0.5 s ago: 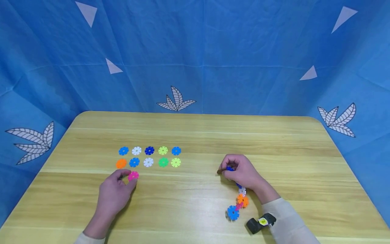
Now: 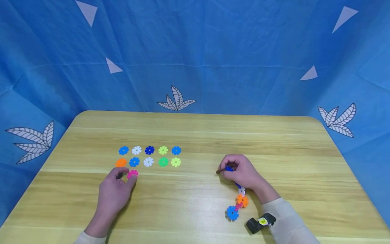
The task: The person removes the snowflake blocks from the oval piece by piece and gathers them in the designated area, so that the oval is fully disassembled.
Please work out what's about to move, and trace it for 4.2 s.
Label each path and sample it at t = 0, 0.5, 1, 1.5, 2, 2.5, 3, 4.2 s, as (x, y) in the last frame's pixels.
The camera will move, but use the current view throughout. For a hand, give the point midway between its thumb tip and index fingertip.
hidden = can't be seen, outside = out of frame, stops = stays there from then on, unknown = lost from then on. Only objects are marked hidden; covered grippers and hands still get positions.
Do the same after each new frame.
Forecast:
brown snowflake block: (220, 171) (217, 172) (215, 175) (213, 175) (213, 176) (212, 175) (208, 174) (189, 175)
dark blue snowflake block: (229, 169) (226, 170) (223, 173) (221, 172) (222, 173) (221, 174) (217, 172) (217, 170)
white snowflake block: (241, 191) (240, 190) (240, 188) (240, 188) (240, 191) (239, 191) (235, 187) (235, 187)
left hand: (135, 173) (146, 171) (170, 176) (189, 178) (205, 174) (215, 177) (212, 175) (192, 177)

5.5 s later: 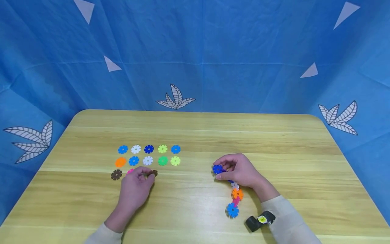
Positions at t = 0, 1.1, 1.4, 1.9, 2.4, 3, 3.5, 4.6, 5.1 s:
brown snowflake block: (153, 173) (145, 173) stops
dark blue snowflake block: (218, 169) (218, 169) (218, 168) (216, 167) (213, 171) (214, 172) (213, 173) (210, 175) (200, 176)
linked orange, pink and light blue snowflake blocks: (235, 202) (236, 202) (236, 200) (243, 192) stops
left hand: (156, 175) (149, 171) (150, 169) (163, 169) (181, 171) (213, 172) (215, 175) (215, 176) (204, 176)

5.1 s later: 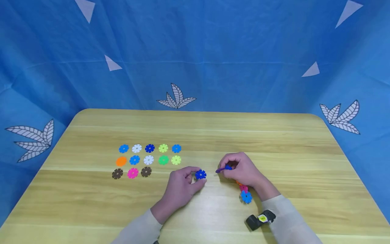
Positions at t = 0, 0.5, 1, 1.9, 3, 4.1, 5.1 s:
dark blue snowflake block: (200, 175) (184, 172) (171, 173) (163, 172) stops
purple snowflake block: (220, 170) (220, 170) (220, 170) (221, 170) (216, 167) (210, 166) (208, 169)
royal blue snowflake block: (228, 168) (228, 168) (229, 168) (229, 168) (225, 166) (218, 167) (216, 168)
linked orange, pink and light blue snowflake blocks: (244, 189) (244, 189) (245, 189) (245, 189) (238, 188) (234, 185) (234, 185)
left hand: (205, 175) (189, 172) (177, 173) (166, 172) (194, 180) (215, 168) (212, 170)

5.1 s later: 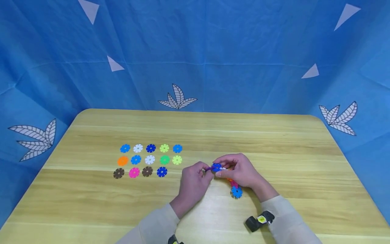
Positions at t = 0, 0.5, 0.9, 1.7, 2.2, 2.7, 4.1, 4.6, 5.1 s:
purple snowflake block: (208, 169) (198, 170) (186, 173) (177, 173) (177, 174) hidden (176, 173) stops
royal blue snowflake block: (216, 167) (219, 165) (218, 166) (219, 166) (218, 167) (215, 169) (212, 174) stops
linked orange, pink and light blue snowflake blocks: (235, 184) (235, 184) (235, 184) (235, 184) (235, 182) (233, 174) (233, 178) (232, 182) (232, 182)
left hand: (213, 170) (200, 173) (190, 175) (179, 172) (182, 172) (196, 174) (217, 175) (216, 176) (216, 178)
right hand: (216, 168) (218, 166) (218, 167) (218, 167) (220, 166) (220, 168) (221, 174) stops

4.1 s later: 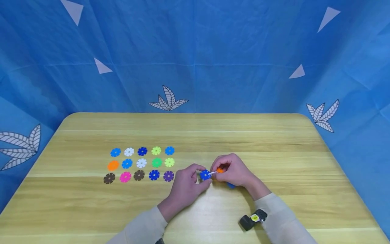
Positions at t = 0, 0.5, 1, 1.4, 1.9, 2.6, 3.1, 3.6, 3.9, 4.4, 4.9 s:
royal blue snowflake block: (205, 175) (204, 175) (204, 178) (204, 178) (200, 180) (199, 177) (189, 184) (162, 191) (144, 193) (115, 195) (104, 193)
left hand: (210, 176) (208, 176) (208, 179) (208, 179) (205, 181) (205, 178) (196, 184) (170, 189) (153, 191) (123, 192) (109, 190)

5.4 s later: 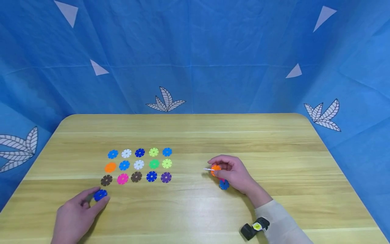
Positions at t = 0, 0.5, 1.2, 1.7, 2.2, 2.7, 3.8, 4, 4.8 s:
white snowflake block: (210, 169) (209, 170) (209, 173) (207, 175) (208, 173) (208, 174) (208, 176) (207, 177) (199, 178)
left hand: (107, 191) (113, 195) (156, 218) (177, 215) (195, 205) (204, 181) (211, 177) (211, 178) (204, 179)

